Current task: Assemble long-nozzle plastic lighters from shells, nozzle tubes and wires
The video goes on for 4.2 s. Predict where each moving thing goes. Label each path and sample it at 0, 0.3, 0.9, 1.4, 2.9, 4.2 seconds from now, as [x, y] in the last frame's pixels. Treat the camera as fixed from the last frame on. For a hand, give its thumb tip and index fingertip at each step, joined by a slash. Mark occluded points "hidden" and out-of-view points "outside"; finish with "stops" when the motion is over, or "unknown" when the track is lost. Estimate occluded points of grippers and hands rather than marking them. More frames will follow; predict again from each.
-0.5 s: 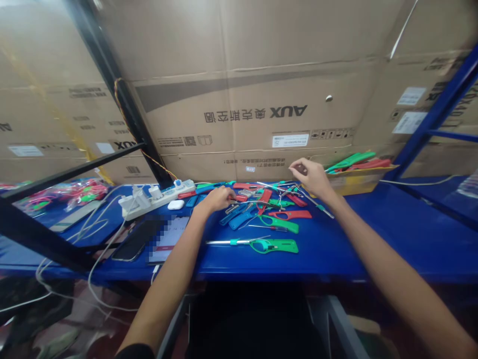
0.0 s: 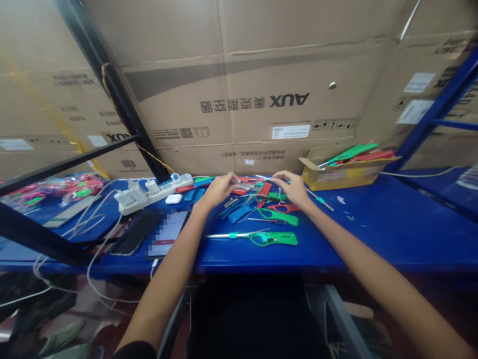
clear lighter fuel tank: [239, 185] [256, 187] [257, 188] [259, 188] [266, 187] [278, 240]
small white plastic part: [272, 178] [264, 182] [260, 187] [260, 188] hidden hidden
left hand: [238, 186]/[238, 183] [259, 195]/[254, 188] [262, 192]/[257, 189] [260, 193]/[257, 188] [272, 199]/[271, 195] [268, 240]/[272, 239]
right hand: [271, 178]/[272, 180] [264, 184]/[264, 185] [262, 190]/[262, 190] [263, 189]/[263, 191] [271, 190]/[266, 189] [289, 248]/[279, 242]

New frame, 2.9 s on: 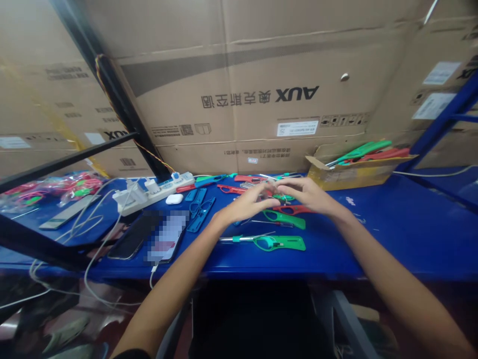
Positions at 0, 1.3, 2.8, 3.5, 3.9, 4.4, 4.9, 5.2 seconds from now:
clear lighter fuel tank: [272, 188] [285, 246] [285, 247] [285, 247] [285, 248] [285, 247] [288, 238] [286, 240]
left hand: [278, 201]/[277, 196] [274, 245]/[279, 244] [275, 248]/[277, 247] [275, 247]/[277, 249] [276, 249]/[278, 250] [276, 249]/[280, 246] [263, 253]/[265, 240] [262, 247]/[265, 238]
right hand: [278, 191]/[271, 190] [296, 254]/[286, 246] [297, 254]/[286, 248] [296, 256]/[282, 248] [296, 258]/[281, 247] [297, 254]/[285, 245] [297, 245]/[288, 239] [295, 244]/[287, 239]

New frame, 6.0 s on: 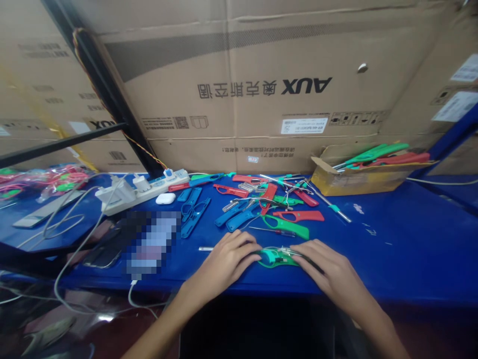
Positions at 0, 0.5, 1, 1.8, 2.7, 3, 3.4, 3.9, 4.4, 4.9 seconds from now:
green lighter shell cover: [288, 227] [288, 227] [288, 227] [288, 227] [287, 227] [297, 233] [307, 227] [284, 256] stops
clear lighter fuel tank: [288, 252] [291, 254] [290, 255] [290, 254] [296, 254] [297, 255] [297, 256] hidden hidden hidden
left hand: [259, 258]/[263, 253] [260, 259]/[266, 248] [259, 259]/[262, 255] [264, 267]/[263, 254] [255, 250]/[255, 253] [255, 250]/[255, 251] [255, 250]/[256, 249] [259, 259]/[259, 244] [256, 252]/[257, 248] [254, 252]/[259, 248]
right hand: [298, 259]/[290, 252] [302, 257]/[291, 252] [301, 255]/[290, 252] [300, 259]/[288, 253] [305, 242]/[295, 229] [307, 241]/[306, 229] [316, 242]/[316, 234] [301, 263]/[294, 254] [301, 264]/[295, 255] [297, 266]/[292, 256]

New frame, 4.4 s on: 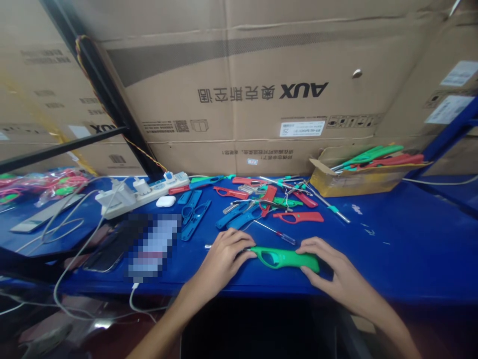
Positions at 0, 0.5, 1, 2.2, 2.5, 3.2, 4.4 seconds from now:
green lighter body with metal nozzle: [269, 259] [268, 259] [268, 260] [265, 258] [262, 252] [253, 249] [263, 252]
green lighter shell cover: [287, 259] [286, 259] [286, 259] [274, 257] [269, 251] [266, 251] [271, 255]
left hand: [257, 254]/[258, 250] [255, 253]/[259, 249] [257, 253]/[260, 251] [248, 253]/[266, 247] [258, 252]/[266, 237] [238, 249]/[239, 244] [254, 253]/[259, 246]
right hand: [302, 265]/[296, 256] [297, 267]/[293, 257] [298, 267]/[293, 258] [287, 254]/[273, 247] [281, 247]/[268, 242] [273, 251]/[272, 247] [273, 251]/[264, 246]

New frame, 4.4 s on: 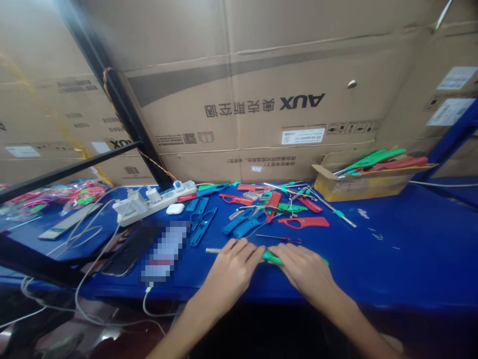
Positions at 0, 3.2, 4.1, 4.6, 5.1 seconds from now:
green lighter body with metal nozzle: [269, 256] [271, 268] [269, 263] stops
green lighter shell cover: [277, 259] [285, 268] [284, 264] stops
left hand: [260, 258]/[265, 250] [284, 277]/[287, 262] [281, 273]/[285, 256] stops
right hand: [279, 255]/[270, 251] [362, 244]/[364, 248] [300, 254]/[299, 262] stops

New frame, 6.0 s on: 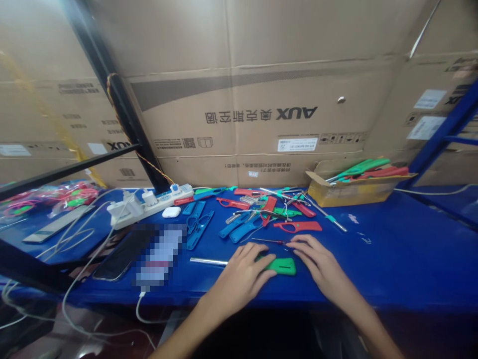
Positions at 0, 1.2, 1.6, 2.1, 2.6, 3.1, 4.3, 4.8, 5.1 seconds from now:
right hand: [298, 249]/[287, 247] [301, 246]/[298, 251] [296, 253]/[293, 256] [296, 258]/[289, 261] [293, 260]/[289, 265] [292, 260]/[288, 264] [292, 262]/[289, 268] [297, 254]/[287, 251] [296, 248]/[287, 231]

